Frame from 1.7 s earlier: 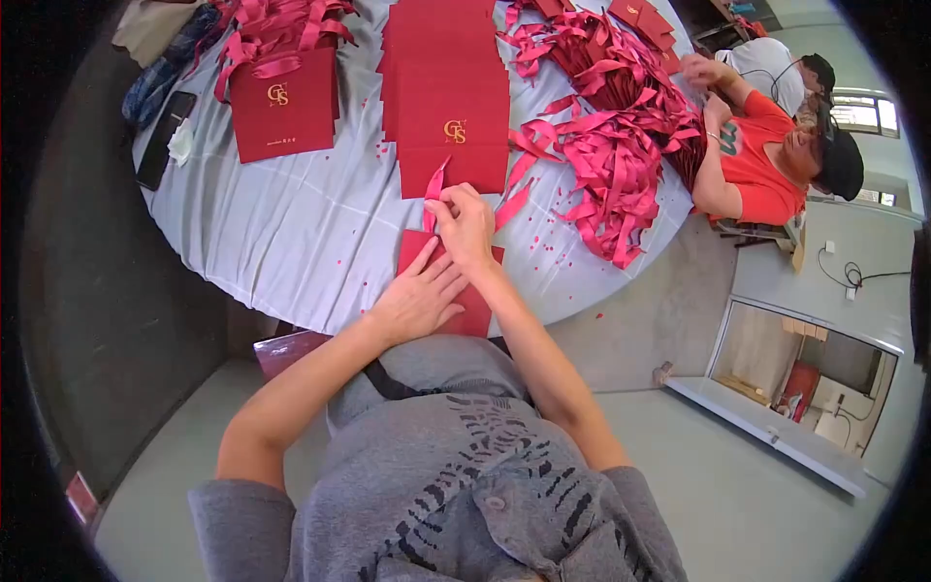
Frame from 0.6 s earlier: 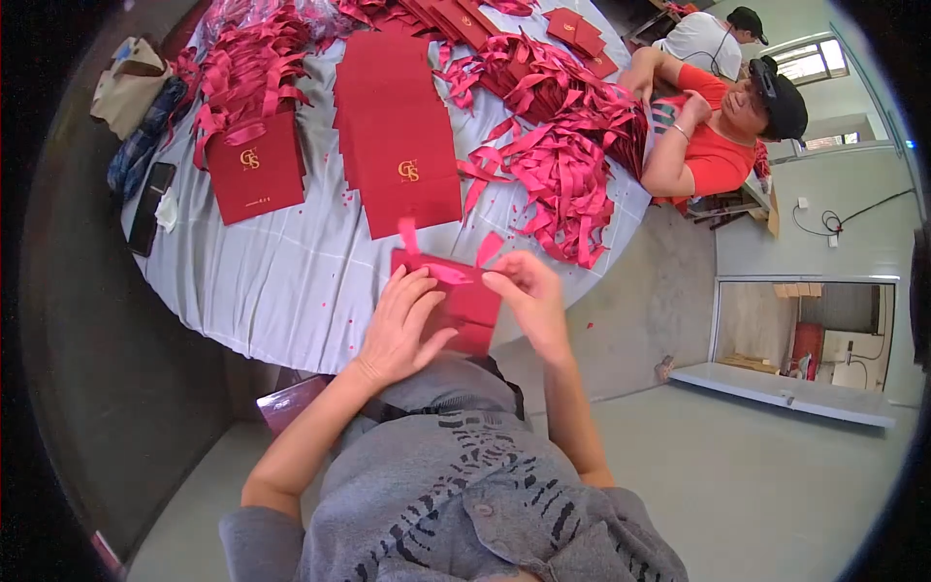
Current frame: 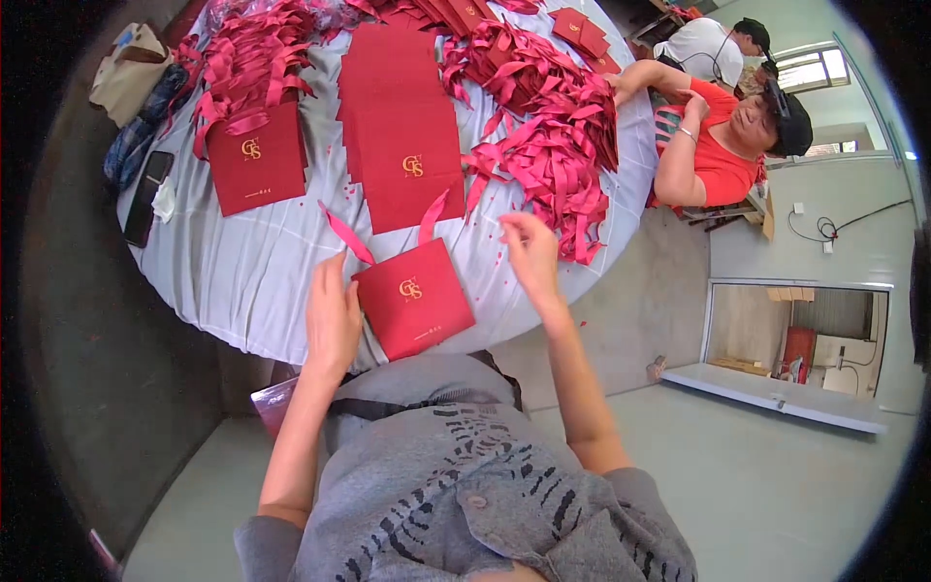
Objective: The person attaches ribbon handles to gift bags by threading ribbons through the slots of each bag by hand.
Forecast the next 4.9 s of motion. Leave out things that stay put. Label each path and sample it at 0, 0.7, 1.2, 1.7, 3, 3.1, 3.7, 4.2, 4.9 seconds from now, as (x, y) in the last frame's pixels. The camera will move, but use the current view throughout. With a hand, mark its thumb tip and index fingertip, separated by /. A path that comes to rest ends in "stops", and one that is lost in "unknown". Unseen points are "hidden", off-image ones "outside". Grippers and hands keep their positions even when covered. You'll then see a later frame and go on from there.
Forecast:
red gift bag with gold logo: (413, 300) (424, 303) (393, 308) (427, 282) (462, 324) (461, 322) (463, 322) (475, 294) (481, 285)
pink satin ribbon: (349, 237) (352, 236) (329, 251) (379, 244) (420, 249) stops
pink satin ribbon: (477, 186) (494, 196) (635, 220) (548, 276) (485, 297) (481, 296) (480, 308) (484, 303) (460, 342)
left hand: (353, 284)/(344, 255) (378, 284)/(382, 269) (351, 301)/(351, 285) (389, 282)/(394, 267) (428, 281)/(433, 279) (429, 280)/(434, 278) (441, 297)/(444, 280) (442, 297)/(451, 277) (439, 297)/(451, 279)
right hand: (494, 229)/(491, 219) (484, 240)/(488, 232) (641, 217)/(635, 207) (482, 255)/(476, 245) (466, 295)/(466, 293) (463, 295)/(464, 294) (456, 302)/(467, 306) (457, 292)/(460, 307) (456, 292)/(453, 311)

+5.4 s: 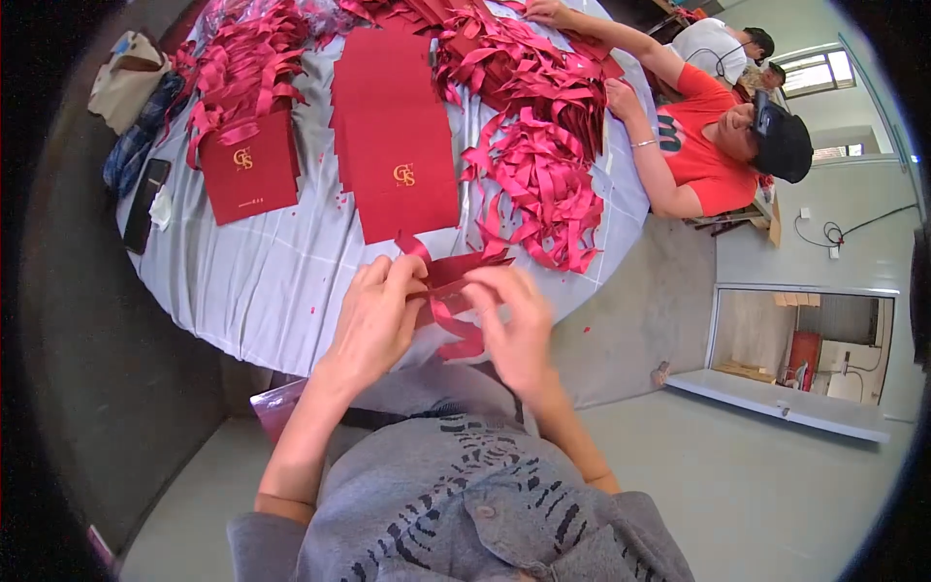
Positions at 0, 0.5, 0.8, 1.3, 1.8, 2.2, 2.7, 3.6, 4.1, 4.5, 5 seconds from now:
red gift bag with gold logo: (458, 291) (459, 323) (465, 316) (467, 314) (455, 314) (430, 289) (401, 296) (405, 294) (409, 311) (455, 311) (458, 320)
pink satin ribbon: (412, 247) (417, 264) (419, 277) hidden hidden hidden hidden hidden hidden (464, 239) (471, 240)
pink satin ribbon: (455, 329) (461, 341) (457, 343) (424, 268) (406, 259) (414, 296) (412, 300) (450, 247) (426, 318) (475, 340) (461, 339)
left hand: (417, 300)/(422, 273) (422, 307)/(427, 288) (437, 320)/(438, 308) (445, 319)/(443, 307) (431, 314)/(425, 304) (398, 278)/(387, 274) (365, 270)/(359, 255) (390, 252)/(390, 240) (403, 262)/(405, 249) (446, 275)/(452, 266) (457, 284)/(467, 268)
right hand: (465, 288)/(471, 282) (446, 292)/(455, 289) (441, 265)/(441, 263) (408, 225)/(409, 228) (404, 208)/(409, 203) (416, 306)/(430, 307) (459, 330)/(454, 330) (466, 287)/(467, 274) (457, 307)/(448, 286) (490, 296)/(481, 288) (483, 293)/(486, 293)

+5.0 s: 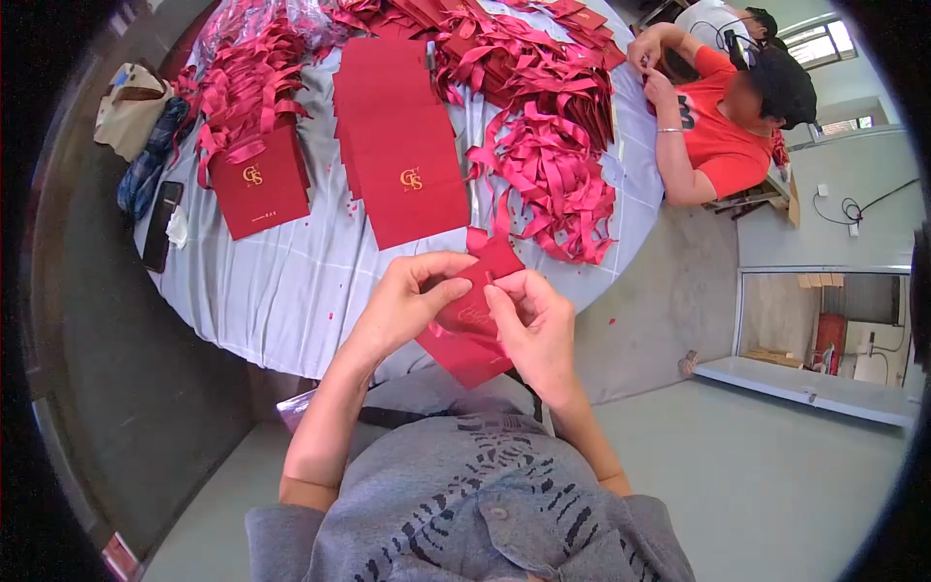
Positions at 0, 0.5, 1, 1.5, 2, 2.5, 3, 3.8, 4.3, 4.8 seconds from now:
red gift bag with gold logo: (468, 320) (472, 317) (468, 325) (467, 307) (450, 295) (434, 306) (437, 315) (433, 315) (452, 331) (460, 328)
pink satin ribbon: (477, 240) (477, 243) (476, 243) (476, 237) (450, 246) (442, 254) (444, 261) (450, 264) (464, 278) (477, 291)
pink satin ribbon: (473, 339) (458, 337) (473, 344) (479, 348) (455, 341) (448, 351) (442, 349) (459, 323) (470, 330) (469, 283)
left hand: (466, 284)/(475, 268) (464, 289)/(475, 271) (467, 286)/(475, 275) (463, 286)/(469, 268) (442, 293)/(450, 278) (429, 303)/(440, 288) (425, 301)/(435, 284) (434, 308)/(426, 288) (448, 322)/(445, 304) (448, 319)/(451, 309)
right hand: (491, 291)/(495, 292) (489, 296)/(493, 299) (490, 296)/(496, 301) (481, 290)/(483, 301) (460, 288)/(463, 291) (442, 298)/(444, 300) (441, 293)/(446, 291) (469, 284)/(472, 279) (465, 307)/(467, 301) (476, 242)/(477, 245)

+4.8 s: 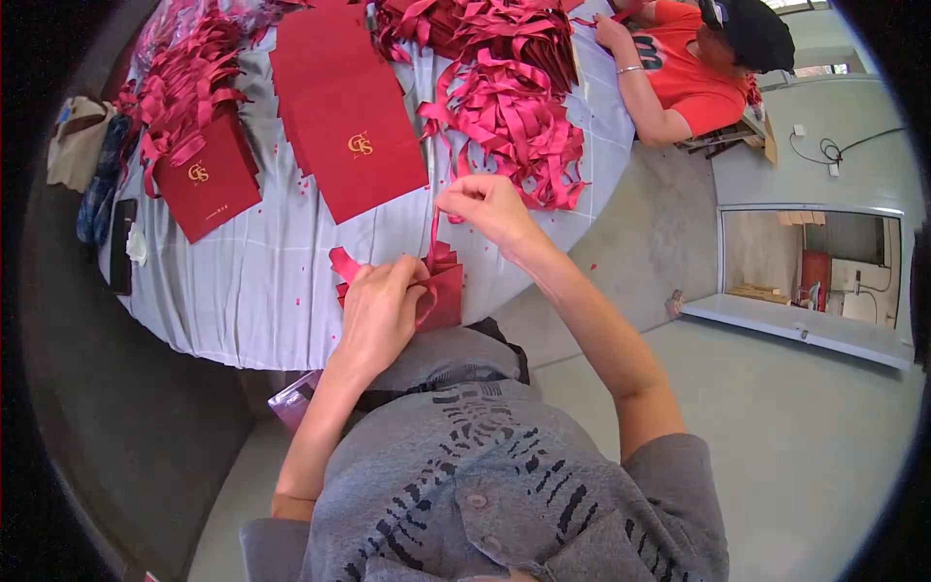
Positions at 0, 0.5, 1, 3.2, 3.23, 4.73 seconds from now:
red gift bag with gold logo: (429, 297) (422, 298) (423, 299) (411, 300) (411, 301) (414, 292)
pink satin ribbon: (442, 255) (436, 259) hidden (425, 218) (425, 218) (360, 239)
pink satin ribbon: (433, 247) (415, 231) (419, 222) (407, 266) (405, 266) (390, 262)
left hand: (415, 289)/(417, 278) (423, 306)/(415, 283) (420, 289)/(414, 279) (395, 266)/(402, 251) (393, 265)/(402, 246) (402, 272)/(384, 257)
right hand: (435, 202)/(436, 206) (431, 210)/(414, 213) (418, 259)/(430, 252) (419, 232)/(415, 245) (420, 230)/(415, 244) (365, 239)/(371, 235)

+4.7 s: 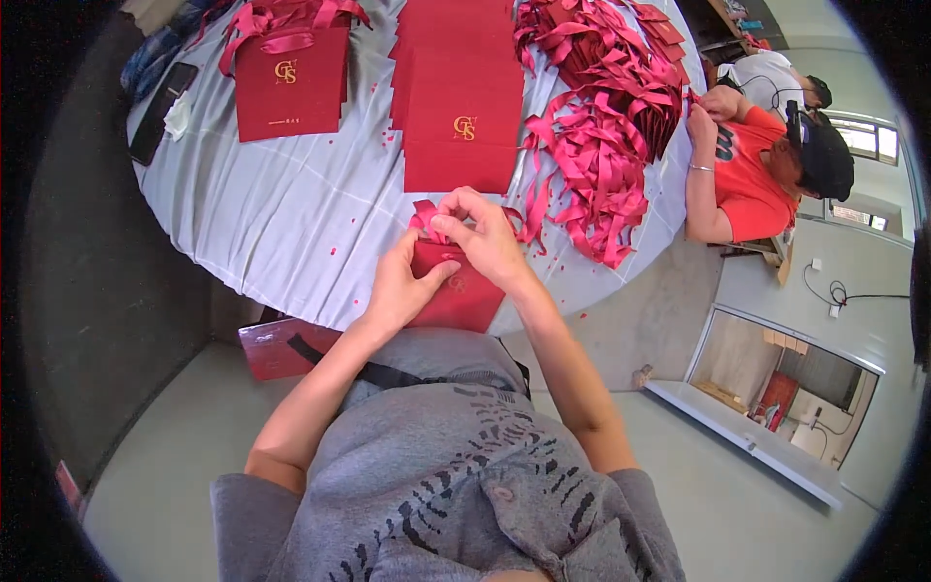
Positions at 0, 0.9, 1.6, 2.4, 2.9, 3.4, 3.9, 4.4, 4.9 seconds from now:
red gift bag with gold logo: (457, 288) (432, 266) (296, 103) stops
pink satin ribbon: (426, 215) (406, 205) hidden hidden hidden hidden hidden hidden hidden
pink satin ribbon: (448, 250) (439, 241) (290, 64) stops
left hand: (454, 264)/(440, 243) (408, 235)/(408, 217) (219, 288)/(216, 286) unknown
right hand: (434, 218)/(440, 217) (481, 226)/(471, 223) (424, 255)/(422, 246) (407, 280)/(408, 264) (405, 277)/(406, 262) (407, 275)/(407, 261) (411, 277)/(411, 262) (425, 297)/(422, 281) (434, 295)/(427, 282)

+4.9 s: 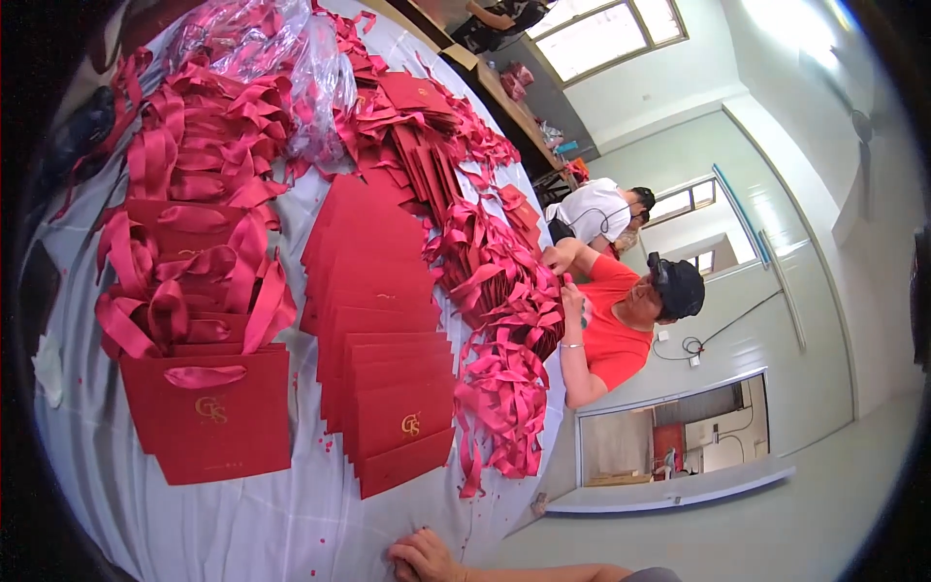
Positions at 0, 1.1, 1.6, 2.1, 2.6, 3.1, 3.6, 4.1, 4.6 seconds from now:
pink satin ribbon: (471, 466) (471, 466) (471, 466) (471, 466) (471, 466) (459, 452) (481, 472) (472, 492) (395, 562)
right hand: (399, 558)/(393, 551) (392, 569)/(384, 554) (394, 568)/(387, 552) (389, 560)/(384, 550) (381, 556)/(384, 550) (449, 465)/(467, 458) (474, 487)/(474, 483) (426, 573)/(432, 565) (390, 581)/(397, 576)

